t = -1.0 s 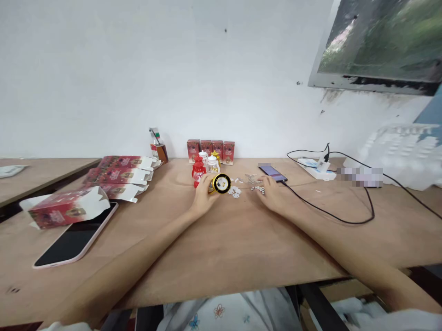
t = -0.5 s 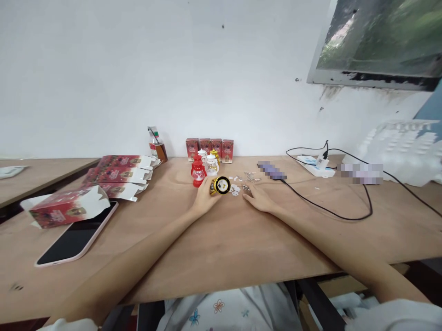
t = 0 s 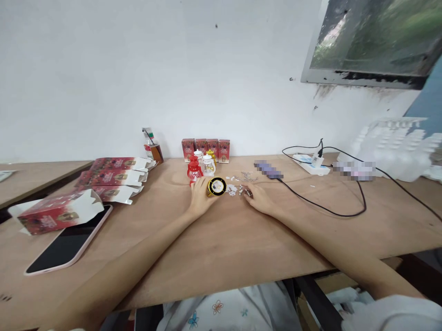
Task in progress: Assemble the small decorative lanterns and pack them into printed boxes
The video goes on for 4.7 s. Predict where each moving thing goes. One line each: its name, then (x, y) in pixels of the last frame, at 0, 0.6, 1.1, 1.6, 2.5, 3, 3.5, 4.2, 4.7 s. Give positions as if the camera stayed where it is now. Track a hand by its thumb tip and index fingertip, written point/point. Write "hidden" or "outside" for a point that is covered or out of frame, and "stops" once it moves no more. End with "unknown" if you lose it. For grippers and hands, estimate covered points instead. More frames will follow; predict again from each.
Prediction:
small gold lantern: (215, 188) (220, 193) (224, 198) (225, 199) (228, 202) stops
left hand: (220, 192)/(215, 182) (226, 199)/(222, 186) (228, 204)/(227, 190) (228, 204)/(230, 191) (234, 207)/(233, 194) stops
right hand: (247, 195)/(241, 187) (259, 197)/(257, 194) (261, 196)/(261, 196) unknown

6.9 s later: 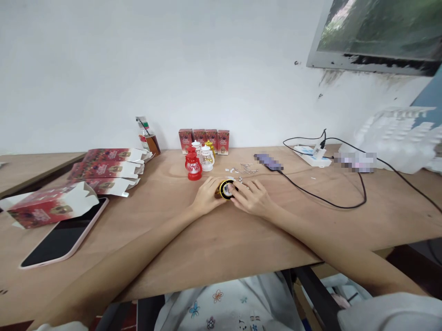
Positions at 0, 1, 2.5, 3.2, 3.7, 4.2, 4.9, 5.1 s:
small gold lantern: (224, 190) (212, 177) (215, 179) (216, 179) (216, 179) (216, 180) (220, 185) (220, 185)
small white battery cover: hidden hidden hidden hidden hidden (235, 174) (223, 183) (223, 183)
left hand: (230, 197)/(229, 182) (221, 182)/(212, 171) (223, 185)/(215, 174) (223, 185)/(216, 174) (224, 185)/(216, 174) (223, 187)/(217, 174) (227, 193)/(224, 178) (227, 193)/(224, 178)
right hand: (232, 199)/(226, 189) (234, 182)/(234, 184) (232, 191)/(229, 187) (232, 191)/(229, 186) (227, 190)/(227, 188) (233, 175)/(233, 178) (226, 189)/(224, 189) (227, 188)/(224, 189)

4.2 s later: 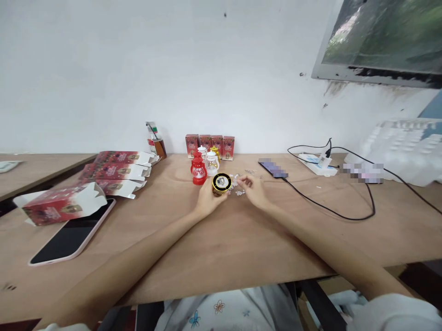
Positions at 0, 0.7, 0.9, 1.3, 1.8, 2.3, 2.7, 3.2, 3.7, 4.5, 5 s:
small gold lantern: (221, 185) (225, 190) (225, 190) (225, 189) (229, 190) (231, 191) (231, 191) (229, 189) (224, 184) (225, 186) (228, 192)
small white battery cover: (240, 180) (228, 189) (228, 188) (228, 188) (233, 190) (235, 191) (235, 191) (232, 189) (226, 183) (228, 186) (232, 192)
left hand: (228, 192)/(222, 179) (231, 199)/(229, 184) (231, 198)/(228, 184) (229, 199)/(228, 183) (231, 198)/(230, 182) (234, 200)/(232, 182) (234, 200)/(232, 181) (231, 198)/(228, 183) (225, 193)/(222, 178) (225, 194)/(224, 180) (230, 197)/(230, 184)
right hand: (237, 180)/(237, 184) (231, 194)/(229, 195) (232, 194)/(228, 195) (230, 191)/(231, 190) (227, 200)/(230, 186) (227, 199)/(232, 191) (225, 200)/(232, 191) (232, 200)/(236, 179) (238, 177)/(239, 178) (231, 178)/(237, 177) (239, 194)/(237, 194)

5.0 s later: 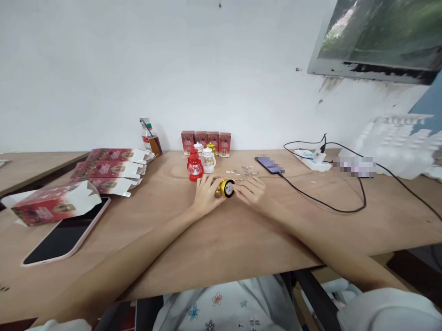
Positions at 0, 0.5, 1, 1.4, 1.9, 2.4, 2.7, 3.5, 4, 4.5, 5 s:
small gold lantern: (224, 188) (225, 190) (226, 190) (227, 190) (227, 192) (220, 188) (219, 186) (219, 181) stops
small white battery cover: (229, 188) (229, 190) (230, 190) (231, 191) (231, 193) (221, 186) (219, 183) hidden hidden hidden hidden
left hand: (227, 193)/(226, 180) (227, 195)/(226, 182) (228, 196)/(228, 182) (228, 195)/(227, 183) (228, 195)/(228, 183) (227, 192)/(222, 176) (229, 191)/(219, 174) (222, 182)/(210, 172) stops
right hand: (235, 190)/(234, 190) (234, 189)/(232, 188) (238, 189)/(237, 192) (238, 190)/(237, 194) (236, 191)/(236, 193) (253, 170)/(252, 171) (245, 170)/(247, 170) (267, 163)/(265, 164) (265, 165)/(268, 167) (261, 165)/(265, 169) (260, 162)/(263, 166)

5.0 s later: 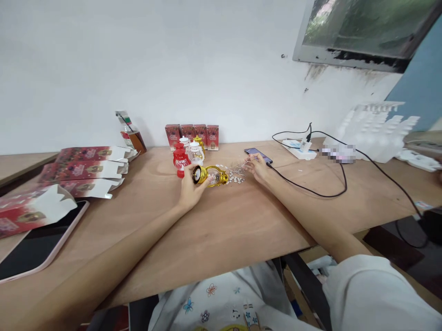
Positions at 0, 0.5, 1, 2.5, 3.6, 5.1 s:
thin wire lantern handle: (244, 165) (243, 165) (234, 165) (224, 174) stops
left hand: (211, 177)/(199, 166) (211, 178)/(199, 167) (201, 170)/(195, 172) (200, 168)/(200, 170) stops
right hand: (249, 154)/(252, 158) (245, 155)/(249, 160) (236, 158)/(240, 161) (225, 177)/(225, 183) (224, 182)/(229, 192) (226, 181)/(235, 190)

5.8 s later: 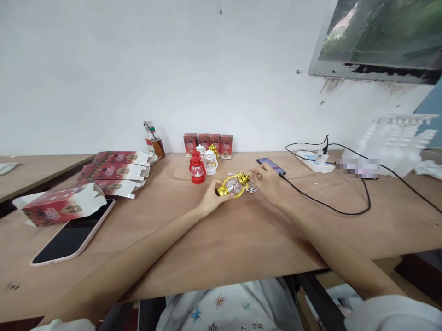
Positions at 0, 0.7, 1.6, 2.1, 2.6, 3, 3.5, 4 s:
open red printed box: (61, 204) (61, 204) (69, 203) (73, 203) (92, 154) (216, 131) (232, 131) (218, 128)
right hand: (254, 174)/(249, 174) (245, 181)/(254, 165) (237, 191)/(239, 173) (240, 195)/(242, 181) (226, 164)/(224, 152) (226, 136)/(227, 122) (228, 136)/(234, 121) (226, 129)/(232, 129)

